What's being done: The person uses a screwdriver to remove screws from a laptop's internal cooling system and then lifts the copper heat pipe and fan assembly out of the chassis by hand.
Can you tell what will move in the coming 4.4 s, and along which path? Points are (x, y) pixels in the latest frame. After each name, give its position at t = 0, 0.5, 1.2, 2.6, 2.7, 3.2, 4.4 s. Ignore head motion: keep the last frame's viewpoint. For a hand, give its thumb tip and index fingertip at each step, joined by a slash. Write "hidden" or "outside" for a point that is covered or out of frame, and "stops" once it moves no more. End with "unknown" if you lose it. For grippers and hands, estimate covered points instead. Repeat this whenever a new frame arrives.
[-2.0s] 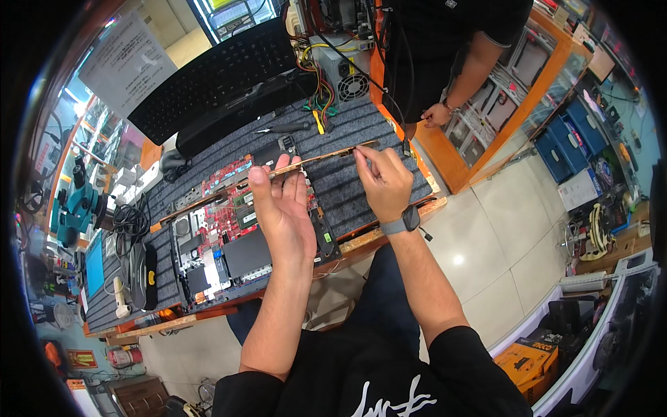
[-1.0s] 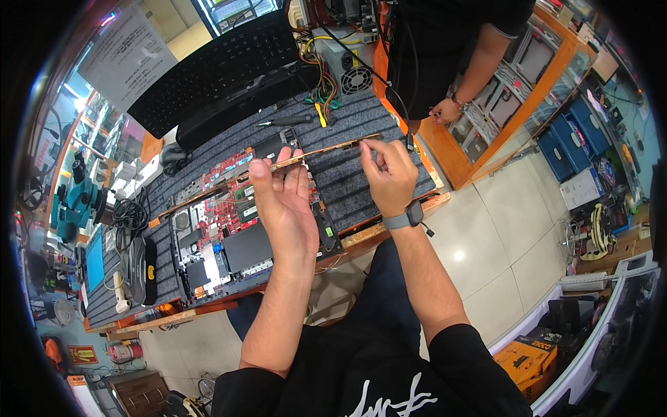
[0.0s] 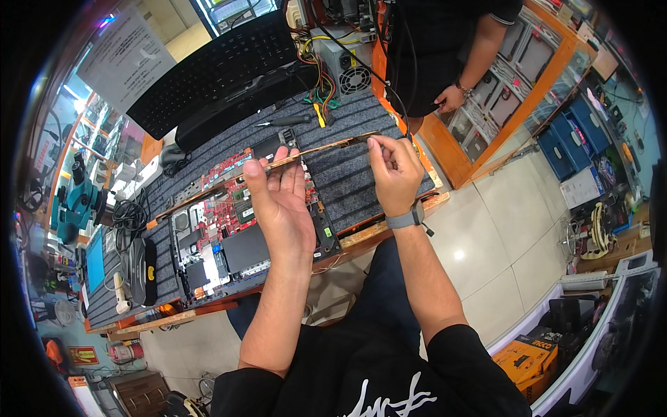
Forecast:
copper heat pipe and fan assembly: (264, 169) (267, 170) (259, 167) (239, 176) (238, 177) (232, 176) (211, 175)
small dark gray scrap: hidden hidden (378, 132) (355, 142) (357, 142) (366, 142) (356, 146)
left hand: (238, 169)/(272, 159) (245, 170)/(274, 158) (232, 167)/(259, 155) (233, 172)/(249, 159) (236, 171)/(246, 159) (223, 170)/(242, 157) (184, 187)/(216, 161)
right hand: (369, 145)/(374, 139) (369, 146)/(372, 141) (392, 129)/(378, 130) (361, 143)/(363, 146) (361, 140)/(363, 145) (365, 132)/(366, 134) (359, 134)/(362, 132)

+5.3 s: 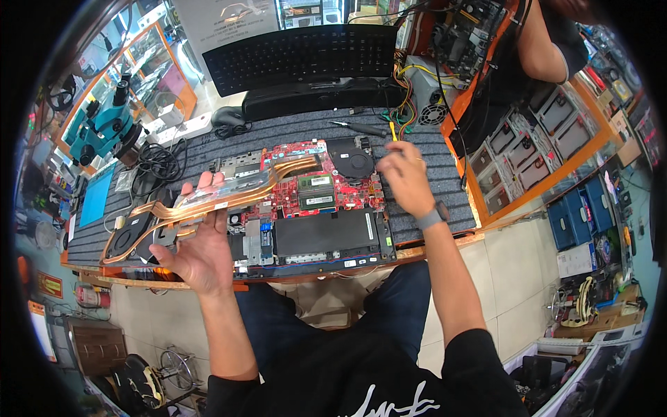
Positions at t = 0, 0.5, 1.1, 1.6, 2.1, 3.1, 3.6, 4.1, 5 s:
copper heat pipe and fan assembly: (203, 203) (185, 217) (176, 221) (130, 246) (193, 228) (318, 197) (321, 199) (317, 203) (201, 267)
left hand: (143, 249)/(184, 182) (126, 267)/(166, 200) (117, 270)/(155, 203) (93, 300)/(116, 227) (213, 282)/(205, 180) (339, 261)/(356, 171) (339, 264)/(360, 167) (330, 263)/(353, 168) (166, 326)/(186, 227)
right hand: (386, 168)/(384, 166) (388, 185)/(381, 174) (382, 185)/(378, 187) (246, 210)/(242, 191) (220, 234)/(200, 204) (358, 202)/(372, 210) (394, 217)/(399, 225) (405, 215)/(401, 224) (395, 203)/(389, 197)

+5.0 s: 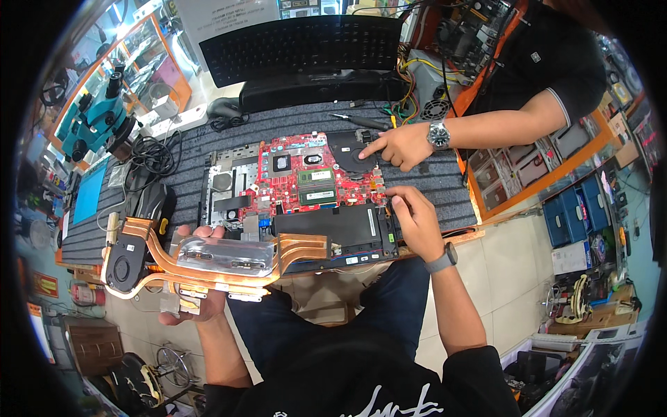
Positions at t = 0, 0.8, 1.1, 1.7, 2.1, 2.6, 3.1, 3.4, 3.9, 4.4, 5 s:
copper heat pipe and fan assembly: (198, 266) (199, 266) (204, 267) (200, 265) (203, 262) (203, 266) (202, 267) (203, 270) (208, 266) (246, 246) (241, 225)
left hand: (163, 329)/(182, 225) (161, 328)/(182, 222) (160, 331)/(183, 221) (161, 326)/(182, 219) (164, 322)/(186, 214) (164, 326)/(184, 217) (161, 325)/(185, 218) (167, 334)/(183, 220) (168, 325)/(194, 218) (260, 305)/(262, 196) (286, 302)/(253, 189)
right hand: (397, 198)/(391, 193) (386, 192)/(380, 177) (385, 194)/(379, 177) (373, 172)/(365, 151) (420, 157)/(424, 171) (380, 166)/(372, 156) (422, 148)/(423, 167) (393, 158)/(388, 158) (404, 148)/(408, 162) (327, 288)/(322, 198) (315, 250)/(292, 198)

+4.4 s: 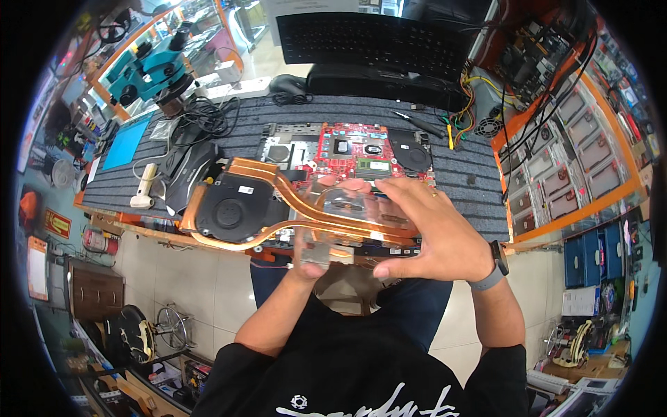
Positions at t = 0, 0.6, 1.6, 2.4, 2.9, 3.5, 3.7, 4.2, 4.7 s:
copper heat pipe and fan assembly: (307, 214) (303, 194) (383, 159) (461, 146) (441, 158) (278, 181) (216, 206) (170, 268) (171, 342)
left hand: (314, 272)/(328, 171) (336, 276)/(323, 162) (232, 193)/(199, 161) (240, 200)/(239, 175) (291, 222)/(287, 190) (216, 241)/(233, 203) (183, 250)/(203, 220) (149, 284)/(161, 263) (155, 351)/(159, 341)
right hand: (377, 270)/(388, 184) (371, 231)/(359, 178) (444, 193)/(442, 142) (489, 182)/(474, 184) (487, 193)/(440, 198) (349, 222)/(285, 249) (284, 231)/(250, 263) (198, 264)/(210, 293) (241, 271)/(239, 292)

